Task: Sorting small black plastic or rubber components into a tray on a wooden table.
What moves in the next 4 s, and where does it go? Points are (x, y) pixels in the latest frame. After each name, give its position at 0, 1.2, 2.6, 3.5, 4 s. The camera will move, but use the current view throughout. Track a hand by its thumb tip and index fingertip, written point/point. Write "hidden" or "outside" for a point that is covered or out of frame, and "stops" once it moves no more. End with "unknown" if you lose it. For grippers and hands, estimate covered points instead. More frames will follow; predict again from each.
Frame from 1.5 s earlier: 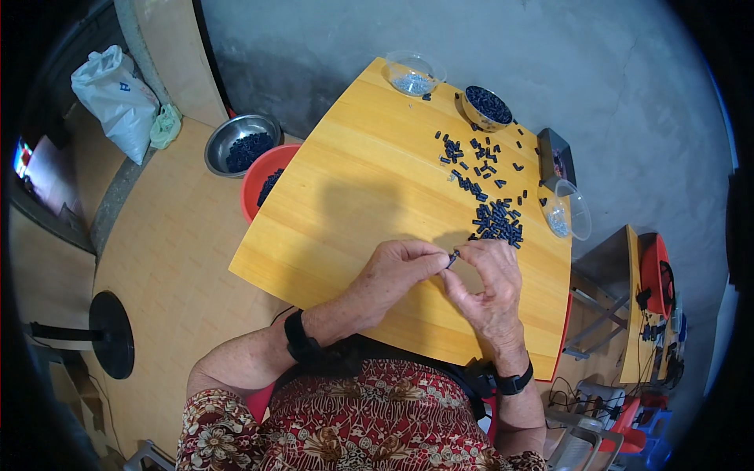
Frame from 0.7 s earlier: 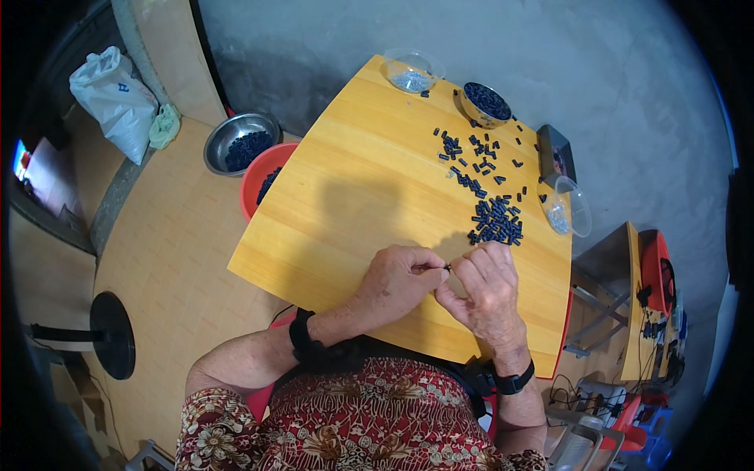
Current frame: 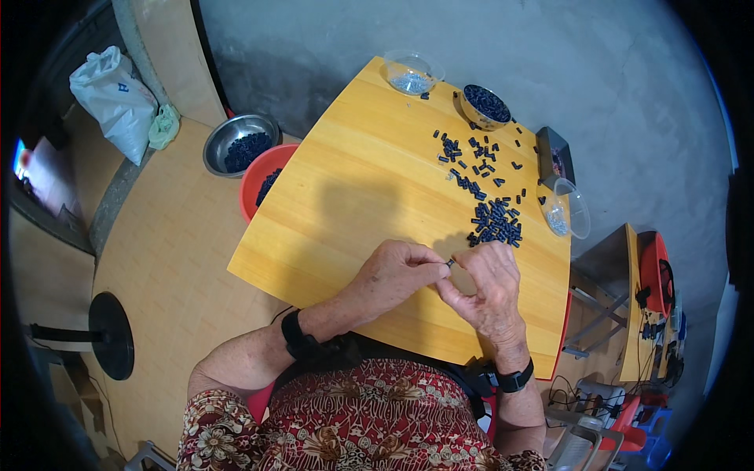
small black cylindrical component: (450, 263) (445, 265) (246, 109) hidden hidden
left hand: (443, 270)/(441, 276) (435, 255)/(441, 264) (245, 120)/(250, 100) unknown
right hand: (446, 274)/(461, 266) (441, 270)/(455, 270) (451, 264)/(453, 261) (440, 262)/(441, 260) (442, 259)/(444, 257)

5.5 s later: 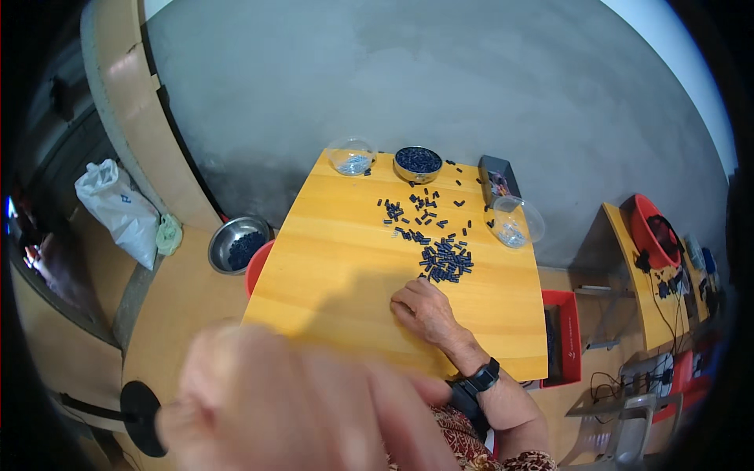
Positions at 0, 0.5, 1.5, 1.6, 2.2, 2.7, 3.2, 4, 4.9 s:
left hand: outside/(267, 465) (408, 268)/(417, 259) outside outside outside (442, 350)/(450, 353) (408, 310)/(417, 313) (420, 264)/(416, 260) (418, 298)/(421, 293)
right hand: (398, 304)/(400, 302) (405, 307)/(405, 302) (460, 316)/(460, 314) (460, 317)/(460, 313) (463, 313)/(464, 310) (483, 279)/(483, 271) (463, 271)/(463, 262) (469, 282)/(469, 276) (425, 312)/(426, 292)

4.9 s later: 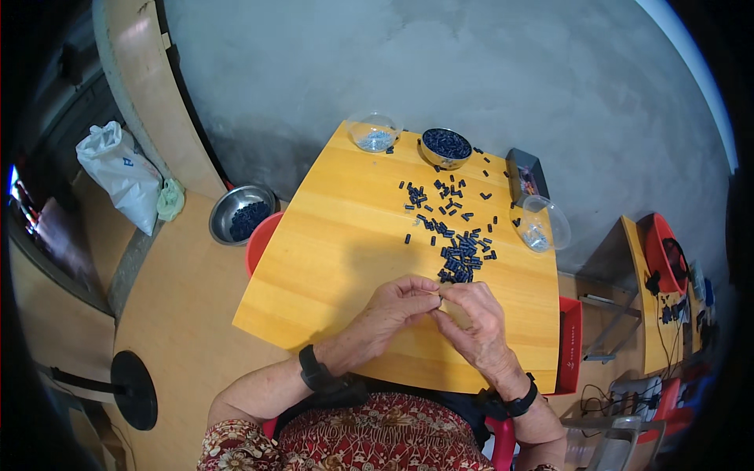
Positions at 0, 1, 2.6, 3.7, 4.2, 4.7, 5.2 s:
small black cylindrical component: (441, 299) (422, 302) (385, 271) (381, 265) (410, 290) (420, 298) (424, 301)
left hand: (434, 298)/(437, 292) (419, 312)/(424, 299) (382, 276)/(389, 276) (379, 271)/(385, 269) (405, 298)/(411, 292) (416, 306)/(421, 298) (420, 308)/(422, 302)
right hand: (440, 313)/(445, 293) (430, 312)/(431, 304) (418, 205)/(418, 203) (400, 206)/(401, 213) (436, 253)/(431, 258) (446, 280)/(441, 281) (436, 302)/(437, 297)

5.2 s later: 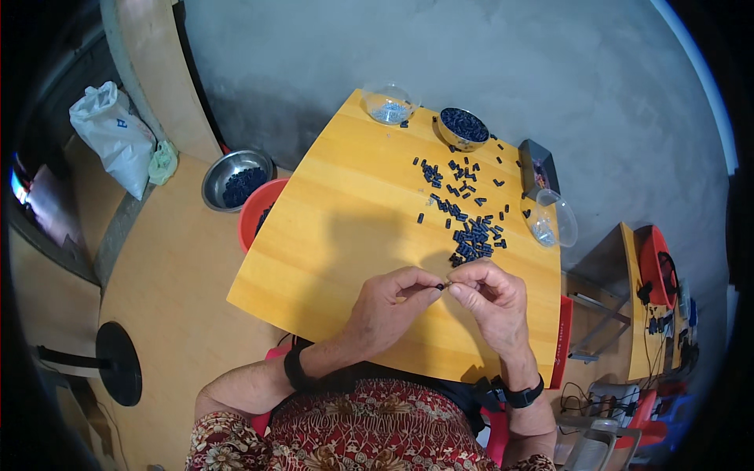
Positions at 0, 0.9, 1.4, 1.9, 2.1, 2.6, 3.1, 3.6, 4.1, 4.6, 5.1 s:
small black cylindrical component: (439, 286) (438, 289) (438, 291) (438, 296) (440, 298) (438, 288) (433, 285) hidden hidden hidden (393, 246)
left hand: (436, 293)/(436, 286) (432, 294)/(433, 291) (433, 295)/(437, 293) (432, 300)/(436, 297) (434, 303)/(438, 300) (430, 291)/(438, 292) (428, 290)/(435, 291) (423, 284)/(429, 286) (409, 271)/(418, 276) (399, 262)/(408, 266) (392, 251)/(399, 254)
right hand: (454, 289)/(455, 283) (443, 298)/(449, 291) (447, 294)/(453, 291) (446, 302)/(450, 297) (447, 305)/(452, 299) (436, 301)/(443, 285) (435, 298)/(441, 285) (428, 295)/(434, 283) (417, 280)/(421, 270) (406, 271)/(411, 261) (425, 238)/(430, 232)

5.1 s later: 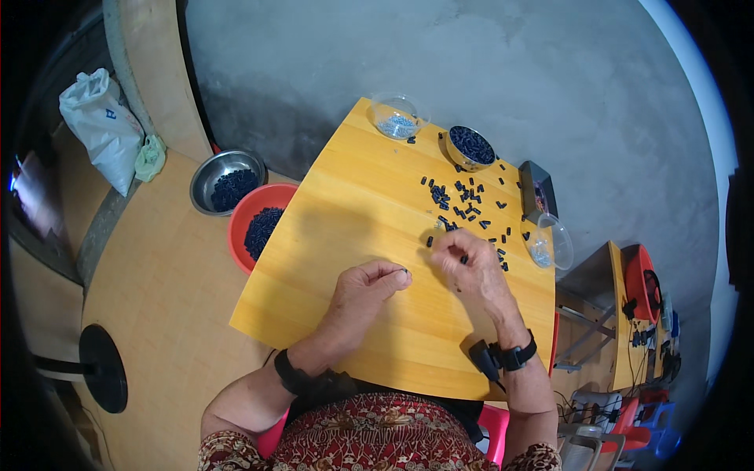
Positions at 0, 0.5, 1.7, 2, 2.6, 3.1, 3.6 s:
right hand: (433, 262)/(438, 255) (490, 220)/(492, 221) (485, 278)/(484, 273) (485, 277)/(485, 272) (470, 292)/(475, 282) (467, 290)/(468, 285) (462, 284)/(465, 282)

